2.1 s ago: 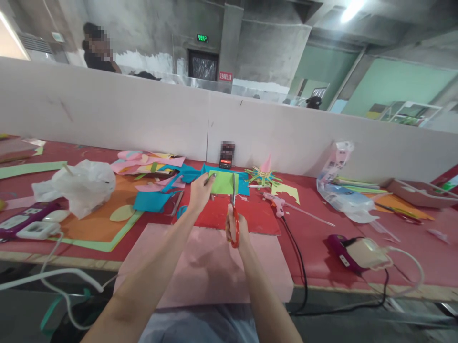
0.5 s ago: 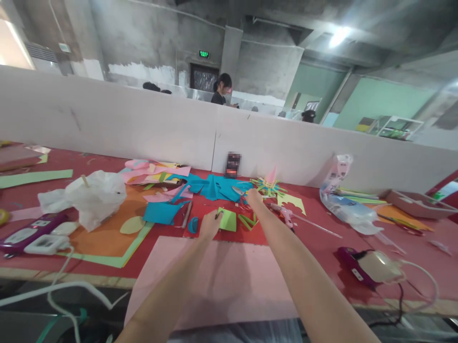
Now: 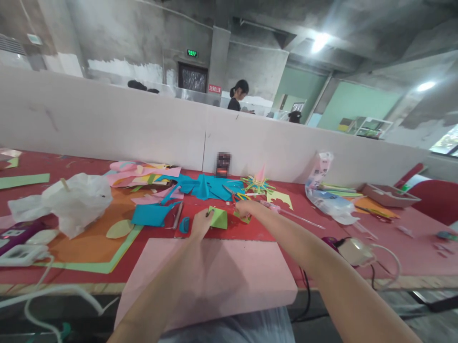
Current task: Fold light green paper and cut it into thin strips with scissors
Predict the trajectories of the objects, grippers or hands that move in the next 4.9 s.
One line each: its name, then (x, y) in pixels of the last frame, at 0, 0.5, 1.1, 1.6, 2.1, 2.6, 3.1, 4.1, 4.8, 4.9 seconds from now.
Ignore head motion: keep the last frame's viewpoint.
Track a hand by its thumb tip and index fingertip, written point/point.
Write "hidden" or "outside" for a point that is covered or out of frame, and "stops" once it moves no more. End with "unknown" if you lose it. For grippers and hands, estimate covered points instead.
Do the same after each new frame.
light green paper sheet: (218, 218) (220, 218) (215, 209) (222, 207) (225, 207) (216, 204) (217, 206) (223, 203) (225, 206) (226, 206)
cut green paper strips: (242, 216) (258, 186) hidden hidden hidden hidden hidden hidden hidden hidden
left hand: (213, 211)/(213, 217) (214, 211)/(212, 218) (208, 206)/(209, 211) (212, 207)/(216, 214) (222, 215)/(220, 210) (206, 215)/(206, 206) (208, 213)/(207, 207) (197, 202)/(197, 202) stops
right hand: (236, 213)/(238, 208) (253, 190)/(256, 187) (230, 210)/(226, 217) (233, 210)/(230, 211) (233, 209)/(231, 203) (222, 215)/(224, 204) (226, 213)/(224, 214) (253, 212)/(254, 211) (257, 213)/(258, 209) (257, 213)/(258, 209)

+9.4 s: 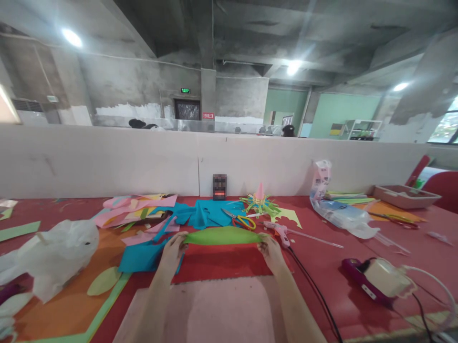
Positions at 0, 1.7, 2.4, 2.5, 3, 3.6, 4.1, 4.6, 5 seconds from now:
light green paper sheet: (223, 235) (223, 241) (206, 240) (212, 239) (204, 240) (206, 239) (200, 240) stops
red and yellow scissors: (240, 220) (240, 220) (240, 220) (240, 220) (239, 219) (262, 229) (258, 236) (241, 233) (242, 235)
left hand: (186, 236)/(186, 235) (187, 237)/(187, 234) (222, 248)/(223, 245) (220, 246)/(220, 242) (219, 245)/(221, 244) (216, 244)/(217, 241) (210, 243)/(211, 241) stops

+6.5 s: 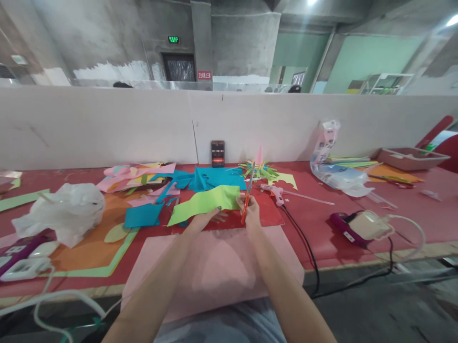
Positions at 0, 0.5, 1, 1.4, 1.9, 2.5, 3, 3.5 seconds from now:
light green paper sheet: (204, 202) (195, 197) (196, 197) (202, 163) (201, 172) stops
red and yellow scissors: (248, 194) (249, 194) (244, 197) (239, 200) stops
left hand: (220, 208)/(224, 210) (217, 206)/(218, 214) (213, 200)/(216, 204) (209, 170)/(216, 174) (215, 177)/(220, 184) (216, 174)/(221, 186) stops
right hand: (238, 198)/(244, 200) (238, 198)/(243, 199) (239, 196)/(240, 201) (234, 199)/(233, 207) stops

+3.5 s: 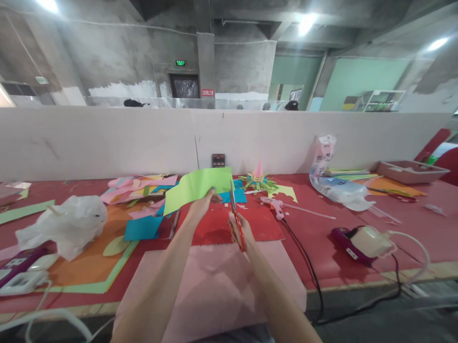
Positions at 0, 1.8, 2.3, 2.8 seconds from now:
light green paper sheet: (198, 185) (198, 188) (202, 192) (203, 193)
left hand: (216, 188)/(221, 201) (219, 192)/(224, 207) (221, 197)/(226, 213) (222, 198)/(225, 215)

